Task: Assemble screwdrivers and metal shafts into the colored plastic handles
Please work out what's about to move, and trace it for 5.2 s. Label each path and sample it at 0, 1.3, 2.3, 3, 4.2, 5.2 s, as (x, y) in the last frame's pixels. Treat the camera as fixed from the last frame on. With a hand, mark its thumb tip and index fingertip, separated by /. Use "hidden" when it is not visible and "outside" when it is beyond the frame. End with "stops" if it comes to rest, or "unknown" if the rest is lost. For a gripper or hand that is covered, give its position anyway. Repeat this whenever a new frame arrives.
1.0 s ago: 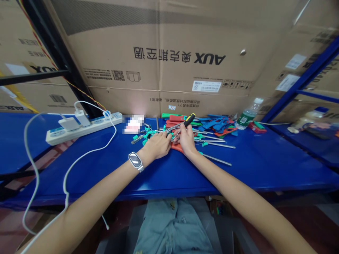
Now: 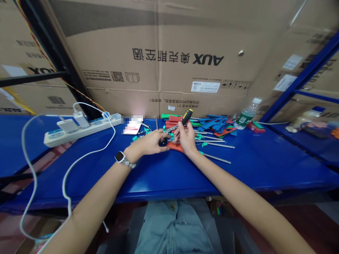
black and yellow screwdriver: (185, 119) (175, 124) (172, 126) (172, 125) (166, 125) (184, 122)
left hand: (169, 147)/(171, 141) (171, 139)/(175, 139) (170, 138)/(171, 139) (170, 138)/(169, 140) (171, 139)/(165, 140) (172, 144)/(173, 143)
right hand: (178, 120)/(180, 125) (168, 130)/(165, 127) (164, 131)/(169, 130) (165, 134)/(169, 127) (165, 134)/(172, 133) (177, 125)/(177, 130)

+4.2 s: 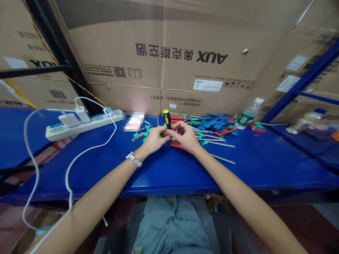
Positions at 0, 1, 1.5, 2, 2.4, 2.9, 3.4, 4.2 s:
black and yellow screwdriver: (168, 122) (186, 120) (185, 119) (183, 119) (181, 127) (180, 120) stops
orange long-nozzle lighter: (183, 146) (184, 148) (184, 147) (182, 148) (184, 142) (183, 135) (181, 138) (182, 138)
small green collar: hidden hidden hidden hidden (199, 152) (193, 150) (188, 153) (189, 151)
left hand: (171, 136)/(166, 138) (173, 142)/(174, 141) (171, 141)/(174, 138) (167, 140)/(171, 139) (163, 134)/(168, 135) (168, 121)/(170, 125) (170, 118)/(169, 123) (167, 118)/(165, 127)
right hand: (166, 131)/(173, 131) (179, 123)/(178, 127) unknown

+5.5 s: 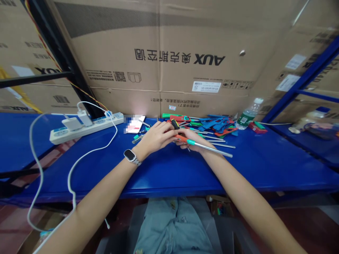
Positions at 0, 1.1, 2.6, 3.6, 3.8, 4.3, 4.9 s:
black and yellow screwdriver: (175, 126) hidden (171, 143) stops
orange long-nozzle lighter: (182, 139) (172, 128) (151, 132) (153, 130) (154, 130) (144, 130) (155, 126)
small green collar: (191, 142) (180, 126) hidden hidden (196, 120) (184, 129) hidden
left hand: (176, 137)/(176, 135) (172, 134)/(172, 131) (168, 131)/(166, 131) (169, 129)/(165, 131) (171, 128)/(168, 130) (158, 128)/(155, 131) (164, 122)/(161, 129)
right hand: (173, 132)/(175, 135) (173, 124)/(179, 135) (183, 115)/(191, 129) (184, 120)/(192, 129) (184, 118)/(193, 127) (176, 128)/(185, 134) (167, 136)/(168, 132)

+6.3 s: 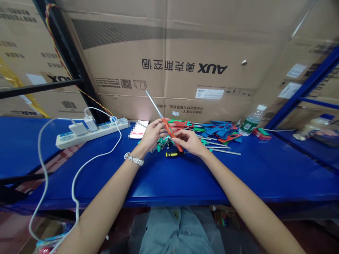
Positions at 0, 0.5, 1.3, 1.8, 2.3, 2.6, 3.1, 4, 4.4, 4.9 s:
orange long-nozzle lighter: (171, 133) (171, 133) (171, 131) (170, 140) (168, 143) (161, 128) (166, 131) (160, 123) (159, 129) (159, 130)
orange handle shell half: hidden hidden (177, 135) (178, 137) (181, 131) (189, 125) (186, 126) (181, 128) (172, 133) (177, 135)
left hand: (167, 123)/(170, 120) (168, 126)/(169, 120) (174, 133)/(171, 122) (175, 129)/(172, 124) (169, 127)/(168, 122) (169, 119)/(174, 114) (181, 129)/(175, 129) (168, 103)/(170, 117) (169, 102)/(170, 116) (174, 102)/(172, 115)
right hand: (171, 140)/(174, 140) (172, 139)/(175, 139) (172, 136)/(176, 138) (175, 132)/(176, 138) (181, 128)/(182, 133) (189, 123)/(190, 128) unknown

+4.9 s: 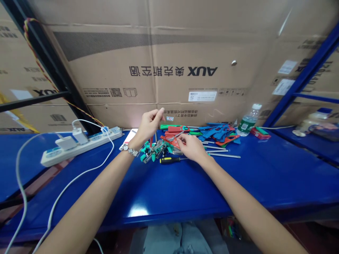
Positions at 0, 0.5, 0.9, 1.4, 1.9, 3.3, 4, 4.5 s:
orange long-nozzle lighter: (151, 139) (169, 135) (196, 132) (218, 122) (220, 122) (202, 132) stops
orange handle shell half: (173, 142) (175, 136) (200, 135) (219, 122) (221, 122) (202, 132) stops
red long-nozzle lighter: (175, 129) (175, 129) (175, 129) (175, 129) (175, 129) (177, 130) (167, 146) (164, 167)
left hand: (164, 108)/(164, 122) (158, 109)/(162, 121) (182, 111)/(185, 117) (211, 126)/(211, 126) (217, 124)/(221, 127) (168, 132)/(170, 134) (164, 144)/(160, 149) (148, 158)/(145, 168)
right hand: (178, 139)/(178, 144) (178, 131)/(180, 138) (197, 133)/(197, 138) (221, 122)/(221, 121) (218, 125)/(218, 124) (182, 131)/(180, 129) (170, 151)/(163, 141) (171, 162)/(172, 158)

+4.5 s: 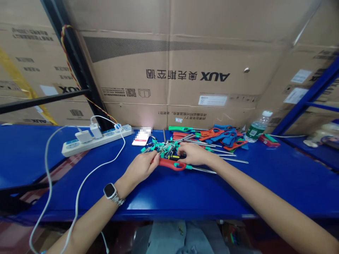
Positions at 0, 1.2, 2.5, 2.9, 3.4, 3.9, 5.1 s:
black and yellow screwdriver: (179, 156) (183, 138) (180, 141) (178, 140) (182, 139) (183, 139) (179, 139)
red long-nozzle lighter: (175, 165) (187, 162) stops
left hand: (159, 155)/(156, 165) (181, 165)/(179, 163) (181, 164)/(178, 164) (181, 164)/(177, 165) (179, 132)/(179, 130) (191, 136)/(182, 134) (185, 135)/(179, 133)
right hand: (179, 161)/(180, 158) (178, 141)/(182, 134) (171, 144)/(171, 142) (173, 146)/(177, 145) (177, 145)/(173, 140) (173, 147)/(179, 145) (173, 147)/(183, 148)

